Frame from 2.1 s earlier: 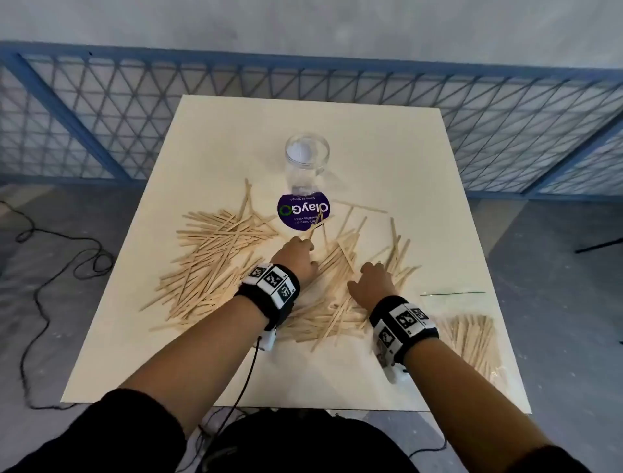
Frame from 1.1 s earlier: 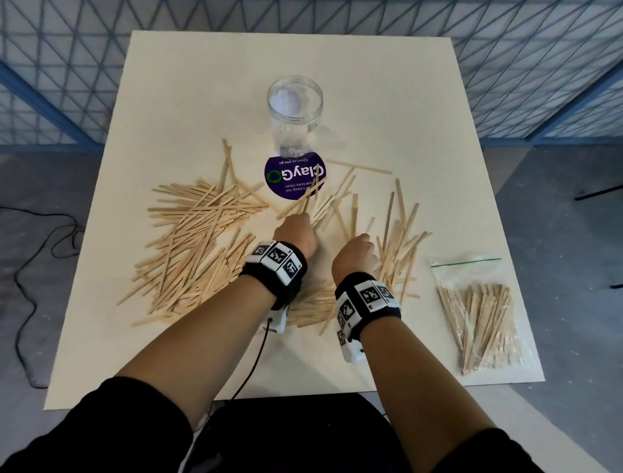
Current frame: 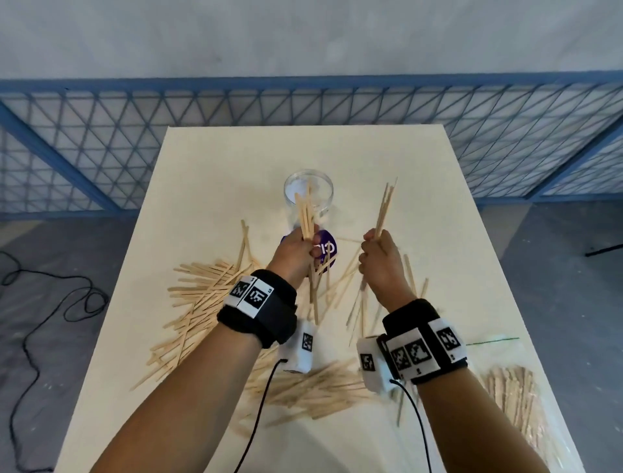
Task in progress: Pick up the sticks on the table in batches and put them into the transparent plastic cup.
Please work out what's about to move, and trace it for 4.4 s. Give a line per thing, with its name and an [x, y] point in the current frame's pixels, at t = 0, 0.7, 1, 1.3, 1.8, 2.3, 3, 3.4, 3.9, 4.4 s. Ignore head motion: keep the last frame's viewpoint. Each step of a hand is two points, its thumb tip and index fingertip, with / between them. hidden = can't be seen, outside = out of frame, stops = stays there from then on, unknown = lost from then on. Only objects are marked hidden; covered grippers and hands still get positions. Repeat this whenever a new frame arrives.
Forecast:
bunch of wooden sticks: [308, 234] [293, 140] [291, 148] [301, 155] [310, 184] hidden hidden hidden hidden hidden
bunch of wooden sticks: [378, 232] [346, 110] [321, 142] [312, 165] [318, 178] hidden hidden hidden hidden hidden
bunch of wooden sticks: hidden hidden hidden hidden [323, 284] [323, 284] [346, 281] [346, 281] [343, 278] [321, 255]
bunch of wooden sticks: [407, 326] [407, 326] [407, 326] [407, 326] [407, 326] [407, 326] [388, 292] [389, 298] [386, 299] [398, 300]
left hand: [310, 243]/[323, 229] [296, 156]/[303, 140] [297, 162]/[307, 159] [302, 169]/[311, 163] [315, 187]/[309, 163] [316, 239]/[312, 227] [343, 297]/[339, 275] [334, 294]/[334, 284] [330, 290]/[328, 282] [317, 275]/[315, 269]
right hand: [369, 237]/[363, 235] [337, 122]/[332, 115] [316, 163]/[311, 160] [314, 154]/[312, 145] [324, 179]/[317, 173] [395, 281]/[408, 266] [377, 326]/[386, 303] [386, 328]/[393, 318] [387, 325]/[391, 314] [401, 324]/[397, 312]

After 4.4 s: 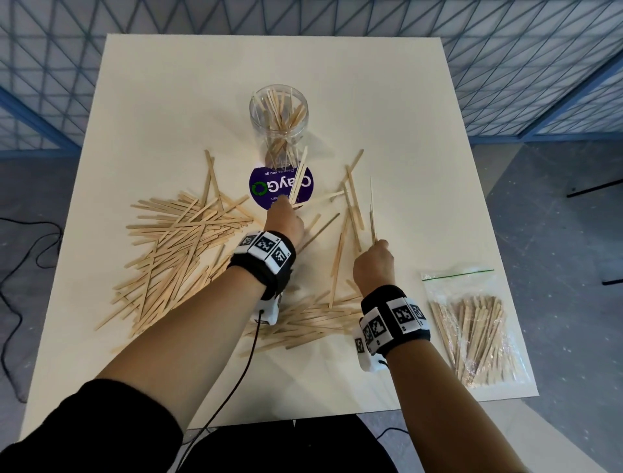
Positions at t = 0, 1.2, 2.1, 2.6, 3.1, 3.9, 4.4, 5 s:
bunch of wooden sticks: [295, 190] [269, 130] [254, 74] [261, 91] [266, 107] hidden hidden hidden
bunch of wooden sticks: [374, 234] [346, 140] [278, 28] [266, 61] [277, 84] hidden hidden hidden
bunch of wooden sticks: hidden hidden hidden hidden hidden [299, 234] [308, 234] [317, 235]
left hand: [290, 211]/[288, 206] [269, 144]/[282, 130] [265, 92]/[273, 84] [265, 88]/[270, 81] [261, 89]/[256, 45] [279, 106]/[288, 82] [310, 244]/[302, 231] [301, 238]/[301, 236]
right hand: [377, 261]/[374, 249] [343, 167]/[337, 173] [282, 77]/[272, 79] [283, 93]/[275, 94] [285, 108]/[284, 85] [303, 99]/[299, 86] [345, 245]/[375, 236] [358, 260]/[355, 254]

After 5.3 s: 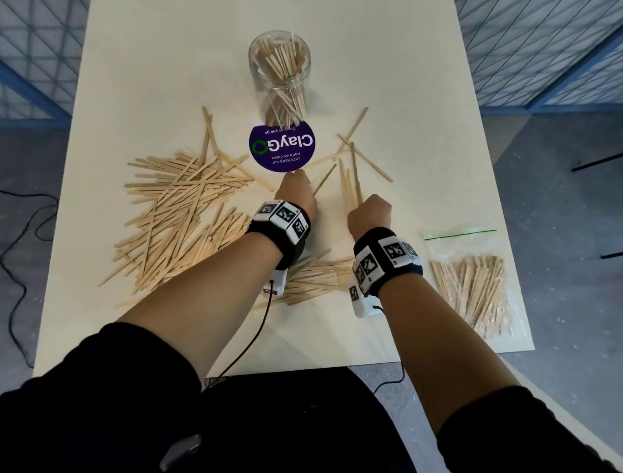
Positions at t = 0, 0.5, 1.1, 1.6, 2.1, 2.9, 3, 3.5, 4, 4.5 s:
bunch of wooden sticks: [313, 191] [318, 189] [309, 170] [309, 160] [318, 153] [333, 123] [331, 124] [327, 123] [341, 124] [355, 135]
bunch of wooden sticks: [354, 193] [351, 182] [352, 173] [356, 168] [372, 150] [366, 172] [361, 169] [388, 136] [378, 138] [402, 141]
left hand: [301, 192]/[303, 183] [301, 197]/[303, 201] [298, 173]/[299, 164] [297, 166]/[298, 164] [308, 166]/[305, 163] [325, 135]/[323, 138] [324, 137]/[323, 140] [324, 133]/[324, 134] [343, 136]/[334, 138] [338, 145]/[336, 146]
right hand: [365, 216]/[362, 216] [355, 208]/[359, 201] [363, 198]/[371, 185] [362, 197]/[366, 195] [379, 172]/[383, 166] [366, 200]/[364, 198] [369, 199]/[363, 197] [390, 165]/[391, 155] [386, 161]/[381, 163] [404, 173]/[399, 166]

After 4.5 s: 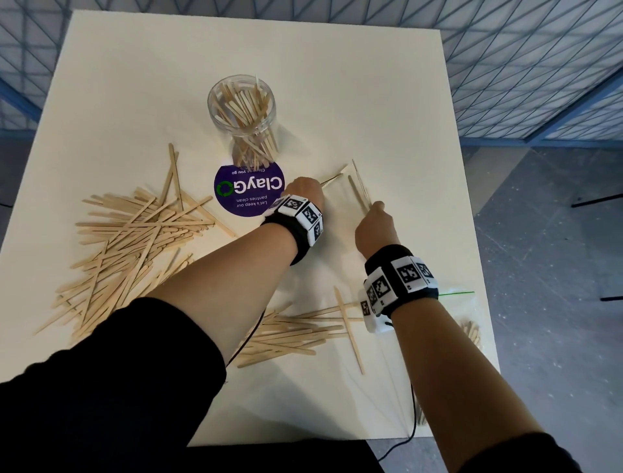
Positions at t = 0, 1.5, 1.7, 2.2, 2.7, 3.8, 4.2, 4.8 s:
bunch of wooden sticks: [321, 184] [212, 54] [212, 54] [219, 66] [238, 105] hidden hidden hidden
bunch of wooden sticks: [365, 200] [263, 13] [259, 30] [244, 92] [252, 106] hidden hidden hidden
left hand: [307, 191]/[307, 190] [224, 80]/[227, 65] [219, 70]/[227, 60] [225, 56]/[218, 36] [231, 81]/[241, 74] [234, 92]/[240, 78] [258, 100]/[251, 75] [219, 82]/[217, 60]
right hand: [375, 225]/[372, 216] [256, 34]/[243, 26] [252, 60]/[240, 44] [236, 86]/[234, 93] [254, 91]/[254, 73] [266, 88]/[256, 77] [270, 88]/[260, 80] [280, 93]/[279, 71]

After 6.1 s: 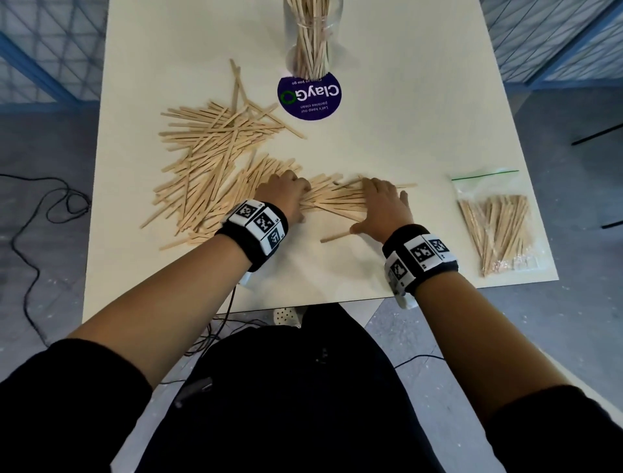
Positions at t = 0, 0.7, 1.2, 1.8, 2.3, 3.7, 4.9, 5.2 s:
bunch of wooden sticks: [304, 187] [302, 181] [300, 172] [297, 161] [301, 147] [333, 53] [315, 37] [313, 40]
bunch of wooden sticks: [349, 198] [354, 193] [347, 189] [348, 181] [348, 169] [386, 64] hidden hidden
left hand: [304, 215]/[305, 185] [295, 194]/[296, 178] [284, 187]/[285, 179] [285, 171]/[282, 166] [295, 153]/[289, 151] [333, 64]/[350, 70] [320, 41]/[332, 33] [319, 41]/[333, 36]
right hand: [353, 227]/[367, 182] [374, 200]/[375, 190] [365, 195]/[362, 182] [374, 189]/[366, 180] [378, 184]/[371, 178] [377, 92]/[383, 98] [353, 96]/[355, 99] [352, 97]/[342, 107]

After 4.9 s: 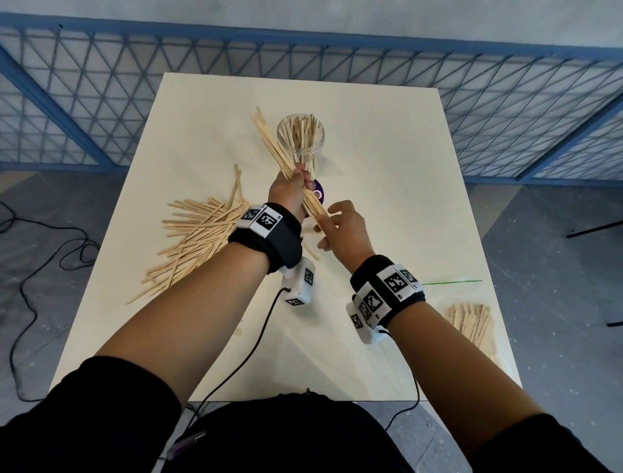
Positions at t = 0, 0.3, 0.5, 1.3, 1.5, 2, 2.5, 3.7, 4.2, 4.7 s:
bunch of wooden sticks: [290, 171] [288, 173] [290, 176] [324, 200] [328, 200] [324, 197] [274, 178] [320, 205] [282, 181] [275, 178]
left hand: [296, 172]/[304, 169] [293, 174]/[305, 172] [292, 172]/[308, 176] [337, 202]/[326, 222] [341, 199]/[328, 225] [333, 182]/[332, 207] [257, 143]/[278, 159] [339, 210]/[322, 224] [273, 145]/[286, 173] [269, 149]/[289, 176]
right hand: [320, 216]/[322, 217] [319, 217]/[312, 222] [327, 208]/[321, 219] [339, 144]/[327, 156] [345, 145]/[328, 150] [335, 155]/[336, 135] [330, 209]/[319, 236] [330, 157]/[318, 167] [304, 221]/[307, 212] [315, 191]/[302, 209]

